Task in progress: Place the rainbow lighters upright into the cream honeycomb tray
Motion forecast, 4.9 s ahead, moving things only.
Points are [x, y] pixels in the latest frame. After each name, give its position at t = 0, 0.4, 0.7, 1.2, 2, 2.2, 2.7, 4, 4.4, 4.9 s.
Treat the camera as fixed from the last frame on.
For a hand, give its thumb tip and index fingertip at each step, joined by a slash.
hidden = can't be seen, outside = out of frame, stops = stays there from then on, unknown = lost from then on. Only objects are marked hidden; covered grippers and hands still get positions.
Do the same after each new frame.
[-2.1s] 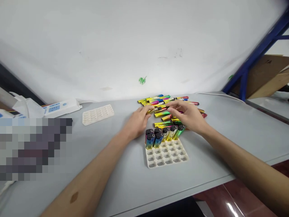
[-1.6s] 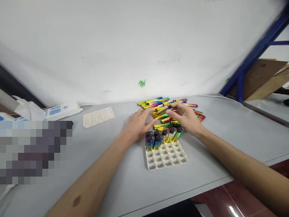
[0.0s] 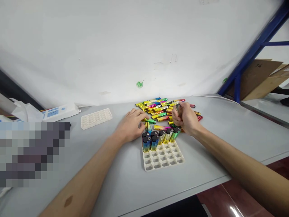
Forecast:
gold lighter: [178, 111] [177, 110] [178, 110] [167, 136] [162, 142] stops
blue-gold lighter: [148, 127] [148, 128] [151, 128] [148, 124] [149, 121] [151, 117] [166, 113] [177, 112] stops
pink-gold lighter: [163, 128] [163, 128] [163, 128] [163, 128] [163, 128] [163, 128] [163, 128] [154, 130] [151, 127] [149, 123]
left hand: [142, 124]/[149, 121] [142, 128]/[150, 128] [146, 130]/[147, 127] [144, 127]/[144, 124] [147, 123]/[146, 120] [148, 119]/[147, 117] [152, 122]/[152, 109] [152, 131]/[152, 129] [153, 129]/[149, 127] [149, 124]/[148, 122]
right hand: [177, 100]/[179, 115] [179, 96]/[173, 111] [177, 98]/[180, 108] [170, 128]/[172, 124] [165, 124]/[166, 127] [163, 114]/[162, 114] [169, 105]/[169, 108] [174, 102]/[177, 116] [175, 101]/[178, 116] [174, 103]/[173, 111]

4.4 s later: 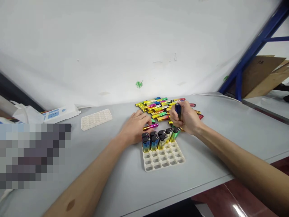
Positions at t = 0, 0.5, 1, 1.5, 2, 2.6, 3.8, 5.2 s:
blue-gold lighter: [178, 112] [176, 111] [179, 121] [170, 139] stops
pink-gold lighter: [151, 127] [149, 122] [149, 122] [149, 122] [149, 122] [156, 119] [170, 113] [183, 108]
left hand: [153, 128]/[149, 127] [149, 124]/[148, 122] [150, 124]/[152, 118] [149, 124]/[152, 119] [150, 124]/[152, 119] [157, 124]/[154, 120] [151, 126]/[150, 122] [145, 123]/[150, 120]
right hand: [175, 100]/[178, 115] [174, 102]/[173, 110] [181, 107]/[180, 110] [167, 142]/[171, 132] [168, 135]/[171, 131] [160, 120]/[161, 119] [168, 105]/[172, 118] [178, 99]/[178, 108]

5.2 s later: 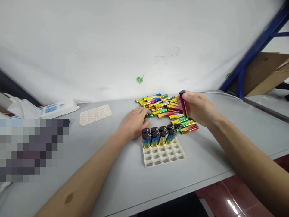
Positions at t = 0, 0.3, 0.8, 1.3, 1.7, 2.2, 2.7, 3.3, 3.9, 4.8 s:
pink-gold lighter: [184, 104] [180, 127] [178, 134] stops
green-gold lighter: [149, 117] [149, 116] [149, 116] [150, 117] [150, 117] [156, 115] [175, 104] [178, 108] [178, 108] [153, 142]
red-gold lighter: hidden hidden hidden hidden hidden hidden [165, 115] [163, 115] [153, 120] [154, 121]
left hand: [144, 120]/[150, 116] [144, 120]/[149, 116] [144, 120]/[149, 116] [145, 120]/[150, 116] [145, 120]/[150, 116] [154, 119]/[154, 114] [147, 124]/[159, 115] [149, 126]/[158, 118] [155, 122]/[148, 121] [151, 124]/[150, 123]
right hand: [179, 95]/[179, 105] [175, 119]/[177, 117] [178, 140]/[178, 129] [180, 141]/[179, 129] [171, 116]/[174, 119] [160, 116]/[162, 114] [174, 94]/[176, 102] [174, 100]/[179, 112] [175, 100]/[180, 112] [155, 144]/[156, 136]

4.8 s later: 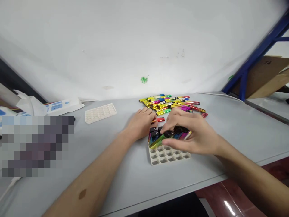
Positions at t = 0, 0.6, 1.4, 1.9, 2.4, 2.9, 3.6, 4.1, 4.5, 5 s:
green-gold lighter: [159, 141] [159, 149] [153, 144] stops
red-gold lighter: [158, 120] [157, 120] [155, 120] [153, 120] [156, 113] [170, 108] [181, 104] [186, 105] [186, 106] [189, 102]
left hand: [155, 123]/[154, 123] [155, 124]/[153, 124] [154, 121]/[152, 122] [154, 121]/[151, 121] [155, 116]/[154, 115] [157, 115]/[155, 112] [154, 116]/[154, 119] stops
right hand: [163, 142]/[164, 134] [161, 163]/[159, 148] [178, 104]/[178, 112] [183, 92]/[175, 104] [165, 118]/[163, 114] [174, 98]/[172, 103] [183, 93]/[181, 105] [185, 96]/[187, 108] [185, 97]/[186, 110] [188, 94]/[186, 100]

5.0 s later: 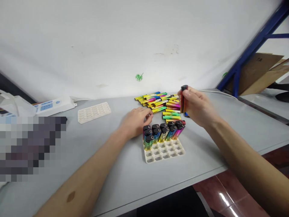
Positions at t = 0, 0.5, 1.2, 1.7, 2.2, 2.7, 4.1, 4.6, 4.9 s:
red-gold lighter: [184, 99] [160, 138] [157, 141] stops
red-gold lighter: hidden hidden hidden [166, 119] [167, 119] [175, 103] [182, 104] [182, 105] [180, 102]
green-gold lighter: [158, 110] [158, 110] [158, 110] [155, 117] [152, 116] [153, 115] [156, 112] [155, 114] [154, 114]
left hand: [151, 116]/[151, 118] [152, 116]/[151, 119] [151, 116]/[150, 119] [156, 122]/[155, 116] [148, 119]/[147, 115] stops
right hand: [182, 91]/[181, 97] [159, 146]/[164, 134] [172, 105]/[175, 112] [160, 117]/[165, 120] [167, 123]/[168, 119] [168, 104]/[167, 103] [180, 96]/[182, 108] [180, 94]/[182, 108] [181, 91]/[174, 101]

